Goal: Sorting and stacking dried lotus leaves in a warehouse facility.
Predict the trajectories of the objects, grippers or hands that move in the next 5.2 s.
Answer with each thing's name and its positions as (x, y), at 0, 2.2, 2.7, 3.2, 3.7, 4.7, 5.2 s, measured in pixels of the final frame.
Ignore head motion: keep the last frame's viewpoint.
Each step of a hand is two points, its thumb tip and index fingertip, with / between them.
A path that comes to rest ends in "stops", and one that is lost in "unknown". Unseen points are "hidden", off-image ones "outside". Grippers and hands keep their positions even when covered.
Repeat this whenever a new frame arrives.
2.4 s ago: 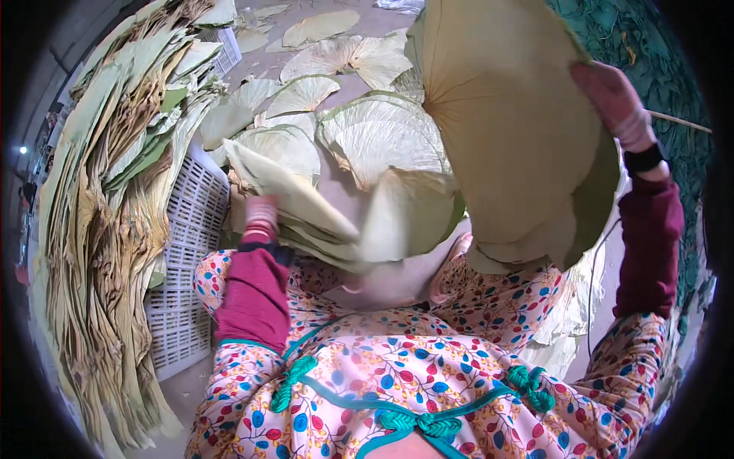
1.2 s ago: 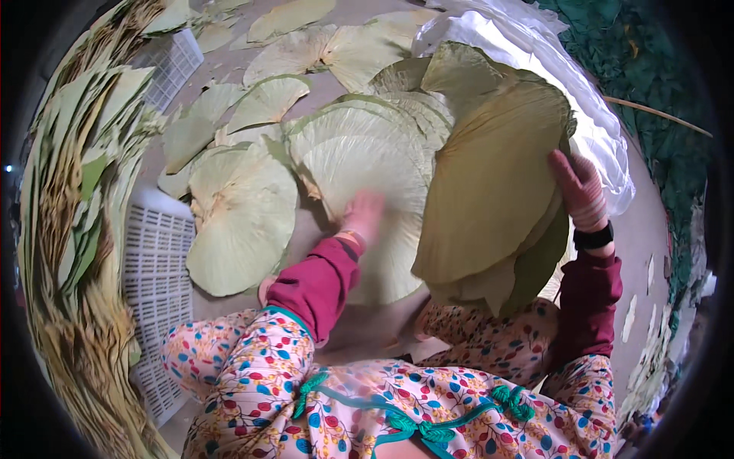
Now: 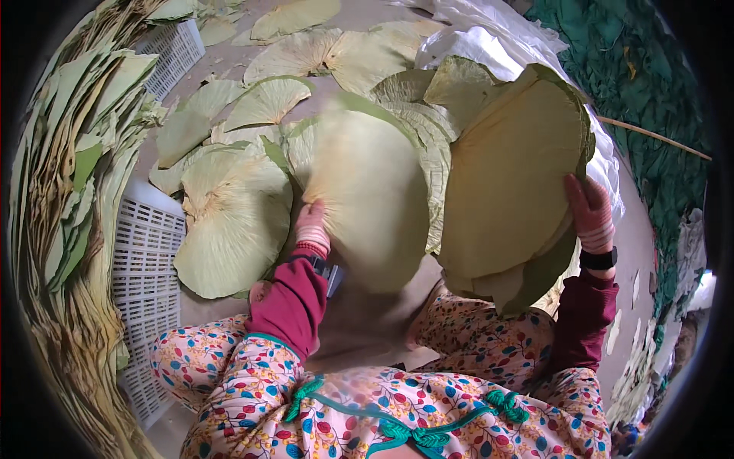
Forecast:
bunch of dried lotus leaves: (516, 189) (313, 262) (313, 264) (304, 265) (363, 238) (333, 276) (317, 277)
left hand: (318, 198)/(317, 200) (329, 292)/(334, 280) (344, 282)/(326, 266) (335, 294)/(329, 269) (274, 281)/(295, 266) (295, 279)/(285, 278) (268, 275)/(288, 292)
right hand: (569, 177)/(565, 186) (321, 268)/(324, 257) (334, 267)/(326, 260) (296, 283)/(319, 276) (527, 155)/(497, 159) (356, 247)/(374, 251) (318, 251)/(334, 251)

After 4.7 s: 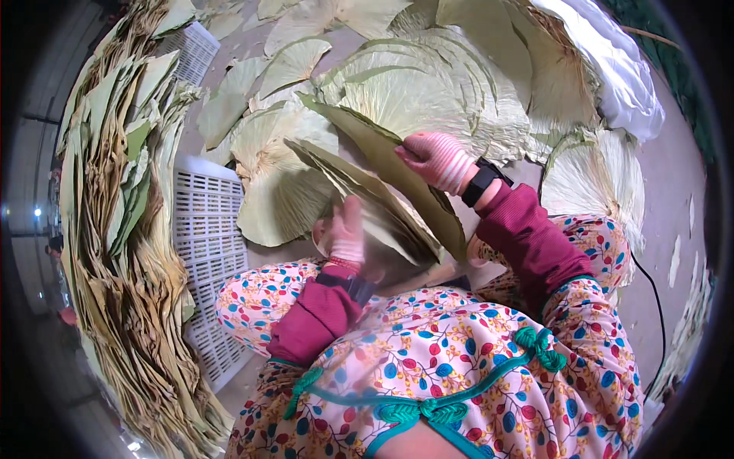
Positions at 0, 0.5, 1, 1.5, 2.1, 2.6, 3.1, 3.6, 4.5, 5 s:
bunch of dried lotus leaves: (384, 189) (369, 194) (361, 186) (355, 181) (357, 177) (376, 169) (467, 86) (501, 72) hidden hidden
fan-shaped dried lotus leaf: hidden hidden hidden hidden hidden hidden (378, 188) (386, 211) (390, 172) (385, 173)
left hand: (350, 201)/(342, 207) (323, 200)/(346, 217) (399, 208)/(399, 202) (387, 202)/(384, 188) (395, 177)/(385, 167) (382, 186)/(378, 178) (253, 168)/(255, 160) (250, 166)/(253, 149) (394, 254)/(391, 229) (393, 252)/(390, 228)
right hand: (398, 152)/(417, 154) (365, 166)/(381, 165) (357, 202)/(379, 193) (353, 197)/(375, 183) (373, 176)/(380, 173) (389, 158)/(400, 159) outside/(508, 14) outside (433, 164)/(437, 146) (436, 167)/(439, 160)

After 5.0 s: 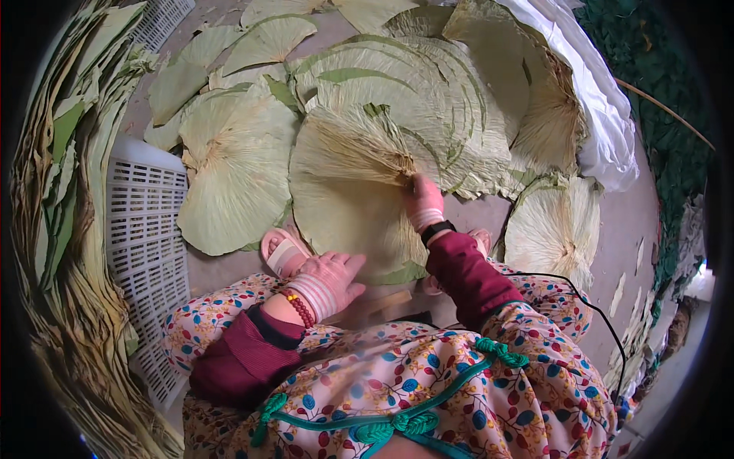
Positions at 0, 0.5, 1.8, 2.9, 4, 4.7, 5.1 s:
left hand: (360, 287)/(358, 258) (360, 290)/(358, 261) (347, 291)/(344, 287) (346, 305)/(357, 282) (339, 305)/(341, 293) (331, 296)/(336, 289) (342, 293)/(341, 289)
right hand: (407, 189)/(412, 182) (403, 181)/(405, 173) (396, 174)/(403, 168) (349, 294)/(344, 270) (348, 299)/(333, 288) (409, 164)/(413, 161) (404, 166)/(413, 162)

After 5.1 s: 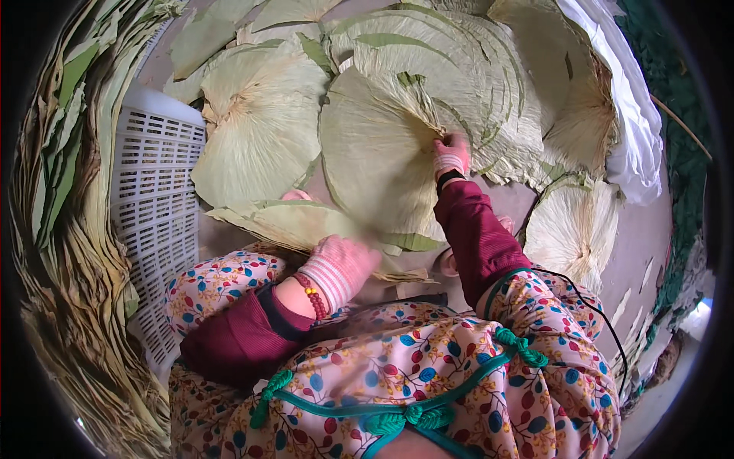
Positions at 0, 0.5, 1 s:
bunch of dried lotus leaves: (300, 227) (302, 226) (317, 224)
left hand: (362, 264)/(362, 260) (364, 261)/(366, 256) (373, 258)/(381, 237)
right hand: (436, 141)/(445, 138) (433, 144)/(439, 134) (403, 194)/(401, 170)

